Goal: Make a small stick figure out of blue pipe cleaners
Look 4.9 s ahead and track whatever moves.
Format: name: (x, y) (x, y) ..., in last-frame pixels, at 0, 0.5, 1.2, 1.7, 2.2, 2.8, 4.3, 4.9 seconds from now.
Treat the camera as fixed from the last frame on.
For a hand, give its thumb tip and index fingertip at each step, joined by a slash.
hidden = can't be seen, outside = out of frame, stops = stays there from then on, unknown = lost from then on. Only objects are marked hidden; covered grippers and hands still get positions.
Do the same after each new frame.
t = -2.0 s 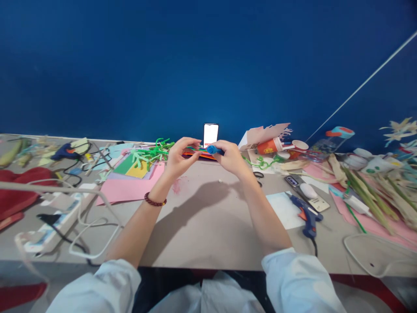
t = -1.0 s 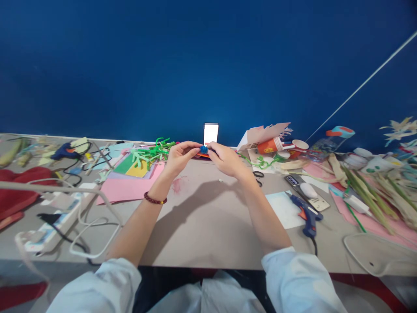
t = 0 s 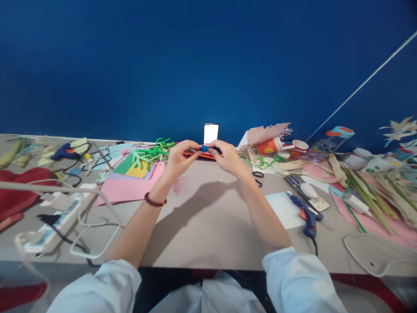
blue pipe cleaner figure: (206, 149) (207, 154) (206, 154) (213, 160) (207, 162) (204, 162) stops
left hand: (202, 152)/(201, 148) (203, 156)/(207, 151) (204, 158)/(204, 152) (205, 157)/(204, 144) (202, 156)/(204, 151) (203, 152)/(203, 153) (211, 154)/(210, 159) (211, 155)/(208, 159)
right hand: (210, 149)/(206, 150) (211, 153)/(207, 157) (209, 154)/(207, 158) (207, 151)/(208, 158) (203, 155)/(205, 160) (205, 155)/(207, 159) (214, 152)/(209, 148) (213, 153)/(209, 151)

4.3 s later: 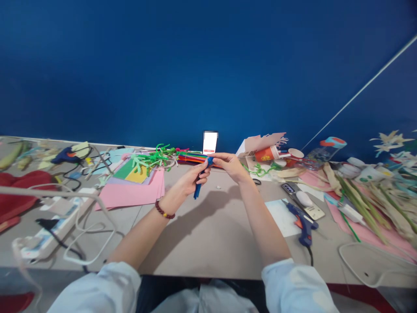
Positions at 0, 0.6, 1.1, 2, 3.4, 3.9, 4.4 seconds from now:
blue pipe cleaner figure: (204, 171) (203, 172) (206, 172) (204, 181) (202, 185) stops
left hand: (210, 161)/(209, 166) (209, 163)/(207, 167) (208, 163)/(206, 162) (205, 184)/(203, 179) (203, 189)/(205, 184) (201, 182)/(201, 180) (202, 185)/(202, 184)
right hand: (213, 160)/(208, 156) (212, 161)/(207, 159) (215, 153)/(211, 153) (209, 182)/(204, 180) (205, 187)/(202, 187) (209, 185)/(205, 183) (209, 186)/(205, 185)

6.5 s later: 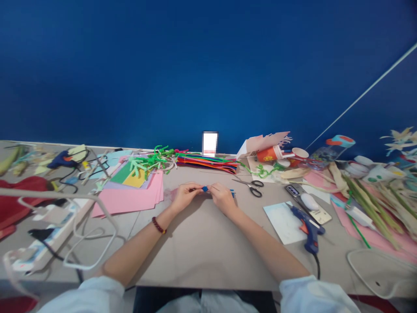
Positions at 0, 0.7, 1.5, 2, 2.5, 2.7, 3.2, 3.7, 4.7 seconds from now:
left hand: (203, 190)/(204, 190) (203, 189)/(203, 186) (202, 192)/(199, 192) (203, 192)/(199, 192) (200, 188)/(200, 188) (198, 184)/(201, 186) (199, 187)/(201, 185) (200, 187)/(201, 187) (198, 183)/(200, 186)

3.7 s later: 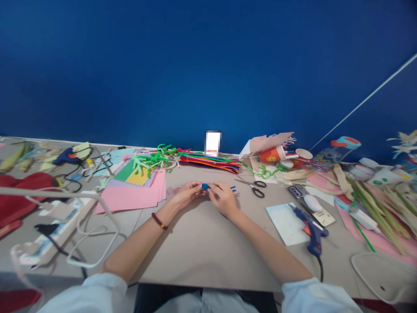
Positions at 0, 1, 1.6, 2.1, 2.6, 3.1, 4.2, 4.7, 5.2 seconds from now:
blue pipe cleaner figure: (207, 187) (207, 187) (208, 187) (207, 184) (206, 194) (201, 197) (202, 195) (207, 195) (208, 196)
left hand: (202, 186)/(204, 186) (201, 182)/(203, 185) (205, 191)/(206, 185) (205, 188)/(205, 180) (205, 185)/(206, 187) (207, 189)/(206, 196) (208, 189)/(210, 194) stops
right hand: (210, 190)/(206, 185) (210, 189)/(206, 189) (212, 190)/(206, 185) (211, 187)/(210, 184) (208, 188)/(209, 188) (211, 186)/(207, 181) (210, 185)/(208, 181) (214, 182)/(211, 178) (209, 187)/(207, 180)

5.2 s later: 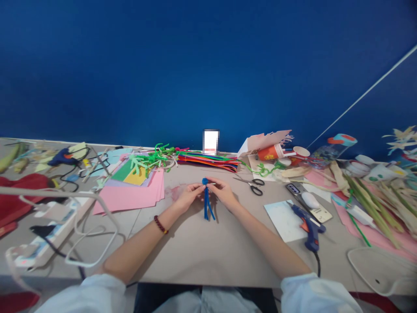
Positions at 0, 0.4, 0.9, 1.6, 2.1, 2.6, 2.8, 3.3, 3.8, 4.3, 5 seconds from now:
blue pipe cleaner figure: (207, 195) (204, 196) (206, 191) (203, 182) (207, 183) stops
left hand: (207, 187)/(209, 190) (207, 187)/(204, 189) (204, 184)/(202, 184) (204, 184)/(203, 182) (203, 184)/(202, 178) (201, 184)/(202, 180) (200, 184)/(201, 184) (200, 185)/(201, 186) (200, 184)/(200, 185) (202, 184)/(200, 185) (203, 185)/(205, 182)
right hand: (208, 185)/(205, 179) (208, 184)/(207, 179) (206, 187)/(208, 187) (205, 188)/(203, 194) (208, 186)/(204, 183) (211, 185)/(207, 184) stops

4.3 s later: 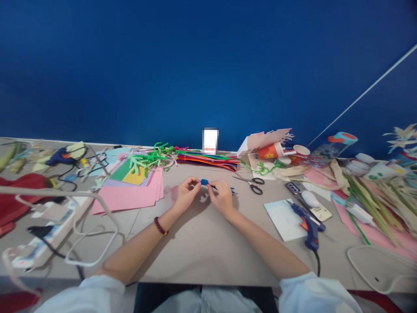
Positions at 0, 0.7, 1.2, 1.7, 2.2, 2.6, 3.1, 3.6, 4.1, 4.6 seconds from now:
blue pipe cleaner figure: (207, 183) (207, 183) (207, 183) (206, 183) (208, 183) (207, 193) (198, 191) (201, 187) (202, 186) (202, 184)
left hand: (201, 183)/(199, 184) (202, 184)/(205, 181) (202, 185)/(205, 181) (202, 185)/(205, 183) (204, 186)/(203, 179) (204, 185)/(204, 181) (201, 182)/(205, 185) (203, 182)/(206, 182) stops

